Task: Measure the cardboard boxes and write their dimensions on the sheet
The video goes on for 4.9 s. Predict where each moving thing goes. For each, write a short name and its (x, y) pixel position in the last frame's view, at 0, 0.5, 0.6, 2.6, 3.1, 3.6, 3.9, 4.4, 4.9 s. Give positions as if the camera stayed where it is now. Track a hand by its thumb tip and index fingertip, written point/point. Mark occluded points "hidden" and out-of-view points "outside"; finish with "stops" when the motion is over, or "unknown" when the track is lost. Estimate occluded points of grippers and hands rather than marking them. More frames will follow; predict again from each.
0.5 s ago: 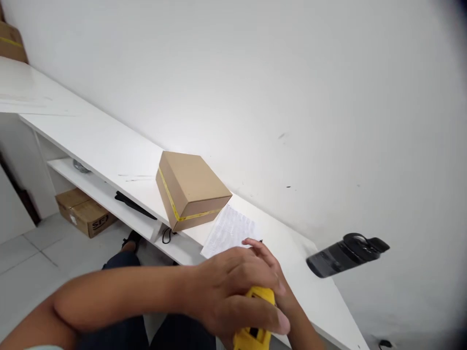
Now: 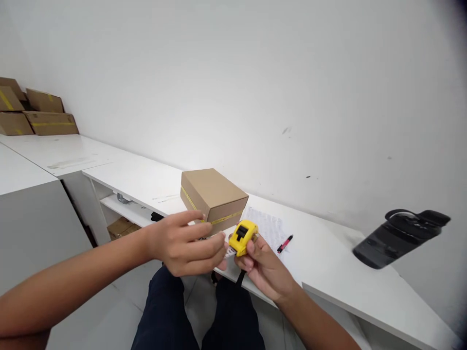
yellow tape measure: (243, 237) (266, 187) (263, 184) hidden (268, 270) (291, 249) (300, 205) (280, 205) (268, 202)
cardboard box with yellow tape: (212, 197) (212, 197) (212, 197) (214, 198) (214, 207) stops
left hand: (219, 264)/(216, 261) (196, 204)/(200, 205) (195, 201)/(199, 200) (230, 222)/(227, 200) (250, 281)/(256, 267) unknown
right hand: (247, 241)/(243, 234) (262, 185)/(265, 183) (258, 186)/(263, 182) unknown

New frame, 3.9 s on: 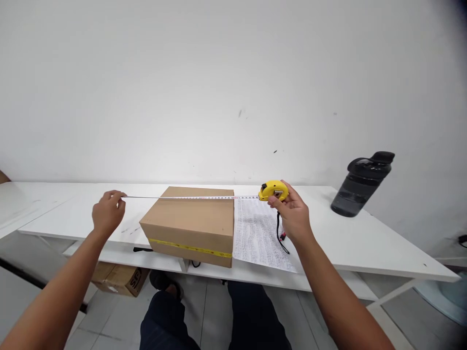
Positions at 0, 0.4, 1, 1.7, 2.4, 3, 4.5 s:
yellow tape measure: (274, 192) (256, 195) (244, 197) (243, 197) (241, 338) (232, 292) (244, 282)
left hand: (123, 196)/(124, 195) (136, 195)/(139, 193) (158, 192)/(159, 191) (171, 196)/(162, 197) outside (155, 267)/(147, 258) (148, 236)/(128, 224)
right hand: (270, 198)/(280, 182) (252, 200)/(261, 185) (240, 202)/(249, 186) (240, 201)/(245, 188) outside/(253, 335) (232, 303)/(232, 262) (249, 299)/(250, 224)

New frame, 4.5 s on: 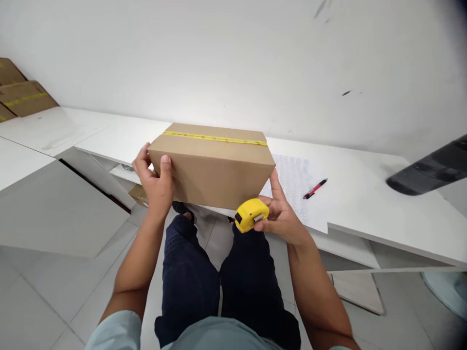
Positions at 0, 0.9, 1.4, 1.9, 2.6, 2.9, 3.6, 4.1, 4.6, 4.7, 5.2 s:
yellow tape measure: (252, 214) (257, 214) (272, 215) (236, 184) (231, 166) (248, 199) (245, 273) (302, 243) (301, 159) (302, 153) (303, 149)
red and black pen: (315, 189) (315, 189) (315, 189) (315, 189) (315, 189) (315, 189) (315, 189) (315, 189) (310, 182) (304, 174) (363, 168)
cardboard box with yellow tape: (212, 163) (196, 154) stops
left hand: (167, 159)/(148, 145) (200, 221)/(210, 237) (217, 119)/(220, 123) (226, 133)/(219, 129) (236, 124)/(219, 127) (246, 95)/(223, 107) (248, 252)/(247, 257) (301, 228)/(302, 233) (307, 154)/(294, 151) (307, 150)/(295, 145) (310, 150)/(299, 139)
right hand: (254, 225)/(273, 170) (249, 232)/(263, 187) (245, 215)/(279, 202) (232, 186)/(243, 167) (234, 168)/(245, 153) (255, 201)/(286, 186) (240, 275)/(238, 269) (345, 186)/(330, 172) (325, 175)/(316, 173) (326, 174)/(318, 173) (333, 174)/(338, 177)

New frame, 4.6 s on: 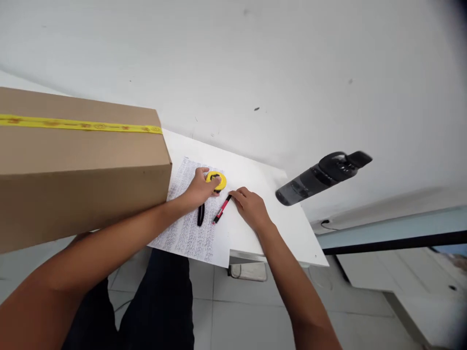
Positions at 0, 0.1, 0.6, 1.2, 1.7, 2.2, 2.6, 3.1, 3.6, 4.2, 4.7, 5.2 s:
yellow tape measure: (216, 181) (217, 173) (218, 169) (219, 168) (223, 172) (224, 173) (224, 174) (224, 175) (223, 175) (223, 175) (222, 175) (216, 232)
red and black pen: (223, 208) (217, 200) (264, 202) (257, 208) (254, 210) (255, 209) (255, 209) (255, 209) (255, 208) (255, 207) (247, 201) hidden
left hand: (221, 177)/(211, 170) (221, 171)/(213, 162) (224, 171)/(216, 157) (222, 180)/(217, 156) (228, 186)/(219, 164) (228, 187)/(223, 166) (227, 188)/(222, 167) (227, 188)/(221, 167) (225, 188)/(220, 167) (225, 188)/(219, 167) (225, 187)/(220, 165) (225, 289)/(229, 198)
right hand: (236, 197)/(229, 194) (237, 197)/(231, 194) (242, 199)/(245, 202) (233, 198)/(227, 206) (227, 204)/(233, 219) (228, 204)/(232, 217) (228, 202)/(235, 218) (227, 202)/(234, 218) (228, 201)/(236, 218) (228, 201)/(237, 217) (241, 189)/(239, 186) (211, 217)/(248, 170)

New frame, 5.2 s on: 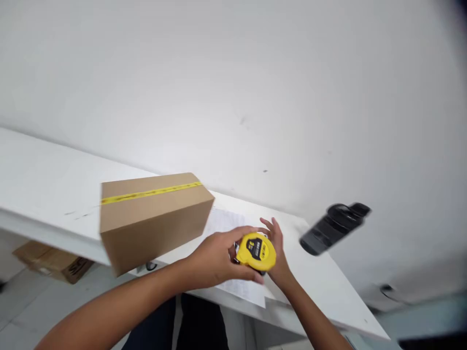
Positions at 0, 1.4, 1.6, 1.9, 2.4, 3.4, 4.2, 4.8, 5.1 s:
yellow tape measure: (257, 252) (224, 181) (210, 187) (210, 188) (220, 192) (217, 198) (219, 200) (221, 201) (241, 226)
right hand: (249, 249)/(270, 215) (228, 176)/(230, 182) (218, 182)/(220, 183) (219, 186)/(221, 185) (222, 193)/(223, 186) (219, 209)/(217, 192) (219, 208)/(219, 192) (219, 208)/(219, 192) (236, 236)/(240, 217)

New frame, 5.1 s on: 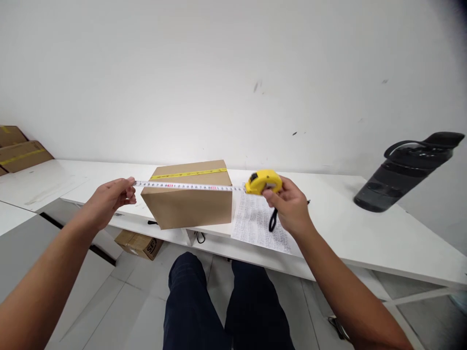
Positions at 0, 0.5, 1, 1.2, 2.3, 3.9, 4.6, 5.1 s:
yellow tape measure: (264, 183) (221, 213) (227, 186) (229, 186) (241, 197) (169, 336) (176, 330) (181, 326)
cardboard box with yellow tape: (190, 194) (190, 194) (190, 194) (190, 194) (190, 194) (174, 200) (180, 191) (199, 211)
left hand: (136, 176)/(129, 190) (236, 145)/(224, 150) (224, 158)/(218, 160) (225, 158)/(220, 161) (214, 129)/(208, 149) (172, 321)/(172, 325) unknown
right hand: (261, 192)/(265, 178) (224, 220)/(229, 211) (223, 188)/(228, 173) (224, 188)/(229, 176) (233, 206)/(241, 191) (208, 205)/(221, 174) (210, 178)/(213, 171) (230, 176)/(235, 179)

